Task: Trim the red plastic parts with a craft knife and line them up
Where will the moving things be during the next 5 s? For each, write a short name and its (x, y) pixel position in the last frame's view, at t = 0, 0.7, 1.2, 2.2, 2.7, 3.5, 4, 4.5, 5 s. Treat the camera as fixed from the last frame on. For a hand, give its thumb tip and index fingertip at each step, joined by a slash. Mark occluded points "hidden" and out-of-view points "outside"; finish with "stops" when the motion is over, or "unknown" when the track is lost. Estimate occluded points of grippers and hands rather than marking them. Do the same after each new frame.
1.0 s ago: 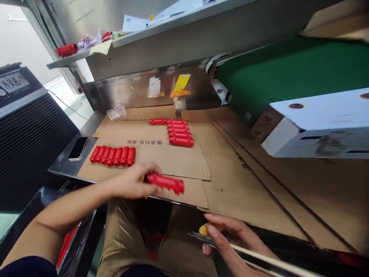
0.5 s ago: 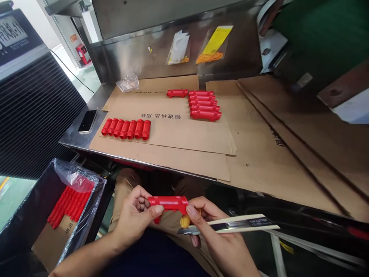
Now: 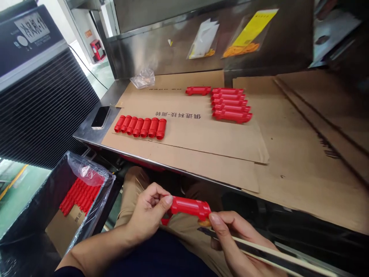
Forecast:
red plastic tube part: (187, 208) (179, 201) (172, 197) (173, 206) (174, 205) (167, 197) stops
craft knife with long pale handle: (262, 255) (227, 267) (233, 263) (214, 261) (206, 260) (227, 259) (226, 259) (226, 260) (221, 260)
left hand: (173, 197)/(168, 202) (179, 189)/(172, 177) (169, 186)/(166, 182) (174, 196)/(186, 195) (176, 197)/(185, 195) (165, 198)/(152, 185) (168, 201)/(154, 187) (164, 201)/(152, 188) (167, 197)/(153, 185)
right hand: (210, 212)/(208, 226) (187, 223)/(184, 226) (207, 246)/(199, 231) unknown

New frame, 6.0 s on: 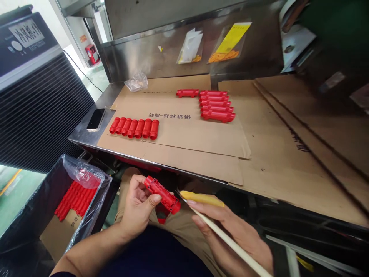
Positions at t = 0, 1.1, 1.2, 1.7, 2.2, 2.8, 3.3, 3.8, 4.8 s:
red plastic tube part: (162, 195) (160, 196) (161, 196) (163, 196) (166, 201) (166, 202) (170, 213) (160, 194) (161, 195)
craft knife with long pale handle: (225, 237) (221, 243) (222, 243) (226, 237) (205, 238) (206, 241) (242, 213) (220, 238) (204, 242)
left hand: (161, 194)/(150, 186) (160, 197)/(149, 187) (160, 195)/(149, 187) (161, 196)/(151, 187) (172, 207)/(161, 196) (170, 206)/(158, 195) (168, 199)/(177, 192) (164, 197)/(155, 187) (163, 195)/(157, 192)
right hand: (195, 214)/(187, 205) (195, 220)/(184, 213) (194, 220)/(184, 215) (200, 213)/(192, 204) (185, 216)/(174, 208) (188, 220)/(176, 209) (191, 198)/(186, 199) (199, 224)/(190, 208) (192, 224)/(179, 215)

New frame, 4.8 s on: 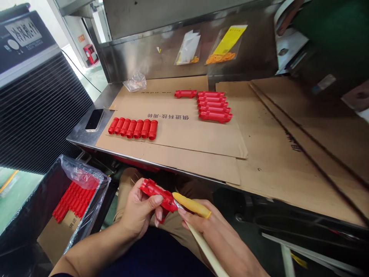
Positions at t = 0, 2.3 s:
red plastic tube part: (159, 195) (183, 212)
craft knife with long pale handle: (202, 242) outside
left hand: (162, 195)/(156, 192) (181, 208)/(174, 188)
right hand: (191, 224)/(178, 215) (235, 228)/(222, 218)

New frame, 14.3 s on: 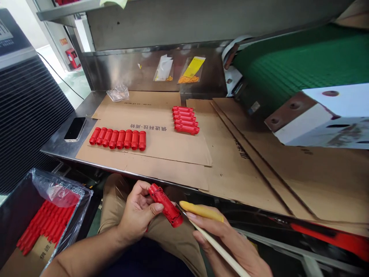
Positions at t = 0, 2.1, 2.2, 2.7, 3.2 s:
red plastic tube part: (165, 205) (157, 204) stops
craft knife with long pale handle: (216, 244) (209, 253) (209, 252) (212, 250) hidden
left hand: (164, 206)/(154, 195) (164, 207)/(158, 197) (164, 207)/(158, 197) (164, 211)/(156, 198) (167, 213)/(154, 198)

